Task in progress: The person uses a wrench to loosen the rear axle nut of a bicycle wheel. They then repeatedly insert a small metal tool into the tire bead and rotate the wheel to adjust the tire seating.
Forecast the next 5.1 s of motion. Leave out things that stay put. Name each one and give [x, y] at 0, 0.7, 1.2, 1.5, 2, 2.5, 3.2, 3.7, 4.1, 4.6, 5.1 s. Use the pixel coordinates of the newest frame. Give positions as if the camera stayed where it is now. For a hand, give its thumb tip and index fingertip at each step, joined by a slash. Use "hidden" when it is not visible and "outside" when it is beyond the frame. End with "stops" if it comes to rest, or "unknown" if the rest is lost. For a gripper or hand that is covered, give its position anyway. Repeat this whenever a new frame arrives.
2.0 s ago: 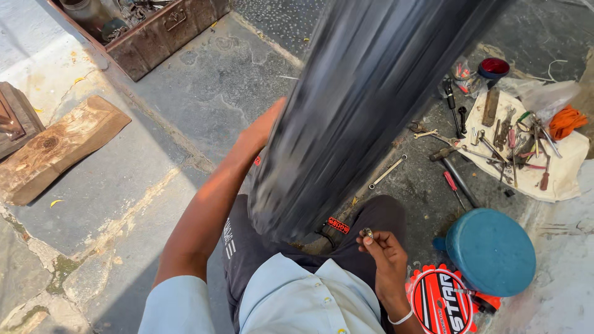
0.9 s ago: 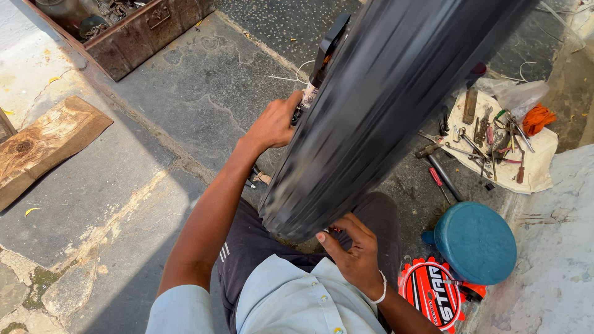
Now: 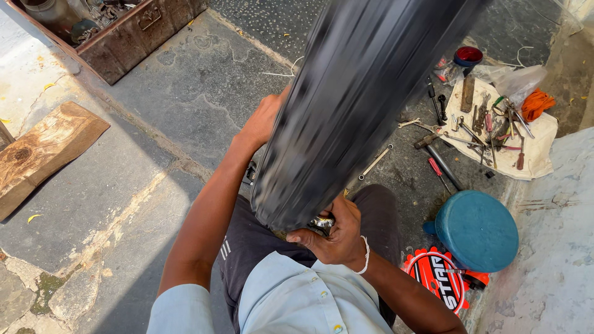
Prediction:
bicycle wheel with black knobby tire: [353, 107] [339, 109] [301, 106] [272, 108] [259, 98] [285, 108] [308, 81] [340, 72] [331, 73] [372, 86] [372, 84]
small round metal spoke wrench: [321, 224] [320, 219] [325, 244] [313, 231] [304, 212] [313, 208] [341, 153] [344, 136] [357, 134] [378, 93] [353, 103]
left hand: [297, 113]/[294, 85] [285, 116]/[282, 97] [283, 113]/[286, 97] [283, 113]/[286, 96] [286, 112]/[289, 93] [285, 115]/[284, 93] [278, 214]/[257, 148] [300, 196]/[289, 124] [289, 197]/[285, 128] [344, 159]/[302, 57] [334, 159]/[316, 93]
right hand: [291, 240]/[306, 201] [304, 216]/[313, 206] [284, 258]/[327, 235] [267, 248]/[315, 225] [285, 206]/[309, 207] [294, 209]/[314, 203] [341, 154]/[340, 125] [344, 145]/[353, 123] [350, 152]/[370, 133] [363, 116]/[388, 95] [351, 126]/[347, 97]

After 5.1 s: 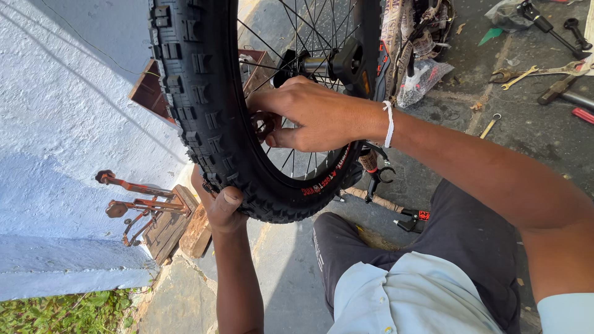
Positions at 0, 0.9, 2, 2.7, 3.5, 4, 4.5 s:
bicycle wheel with black knobby tire: [260, 102] [261, 96] [349, 100] [358, 63] [348, 52] [341, 53] [350, 58]
small round metal spoke wrench: [263, 123] [279, 94] [436, 173] [380, 192] [329, 206] [323, 208] [347, 190]
left hand: [233, 194]/[228, 138] [149, 87]/[214, 42] [303, 136]/[302, 115] [314, 133]/[295, 116] [301, 130]/[291, 113] [303, 123]/[290, 113] [306, 119]/[302, 105]
right hand: [273, 142]/[255, 122] [282, 111]/[287, 92] [437, 176]/[440, 173] [376, 197]/[381, 191] [321, 211]/[315, 199] [307, 222]/[304, 207] [339, 191]/[329, 182]

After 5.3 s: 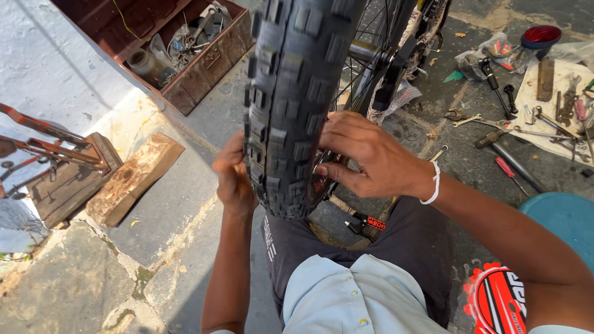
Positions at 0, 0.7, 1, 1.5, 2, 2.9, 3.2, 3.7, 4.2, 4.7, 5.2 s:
bicycle wheel with black knobby tire: [306, 97] [289, 86] [286, 77] [315, 75] [276, 113] [332, 117] [327, 112] [324, 113] [315, 107] [317, 112] [296, 107]
small round metal spoke wrench: [341, 175] [335, 133] [338, 129] [385, 96] [346, 147] hidden hidden hidden hidden hidden hidden
left hand: [219, 168]/[263, 135] [236, 209]/[256, 159] [212, 181]/[257, 136] outside [247, 122]/[270, 121] [259, 184]/[278, 171] [236, 180]/[264, 161] [238, 191]/[260, 158] [215, 201]/[271, 163] [297, 193]/[296, 155] [290, 220]/[248, 168]
right hand: [318, 173]/[312, 139] [330, 129]/[342, 132] [332, 149]/[354, 124] [373, 109]/[381, 98] [339, 149]/[344, 123] [337, 139]/[341, 131] [337, 139]/[342, 133] [338, 136]/[343, 133] [337, 137]/[346, 139] [334, 140]/[350, 146] [327, 145]/[346, 132]

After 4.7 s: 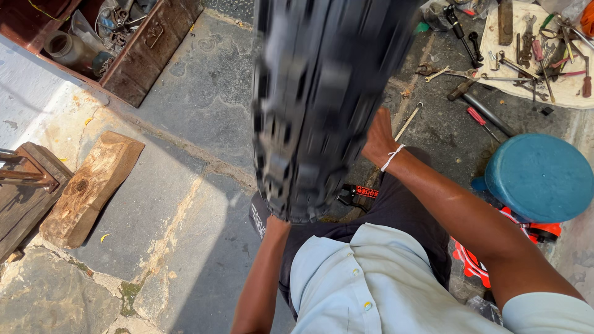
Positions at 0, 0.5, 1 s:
left hand: [316, 194]/[303, 151] [325, 230]/[269, 184] [343, 181]/[255, 154]
right hand: [336, 126]/[354, 129] [329, 133]/[346, 116] [347, 124]/[344, 110]

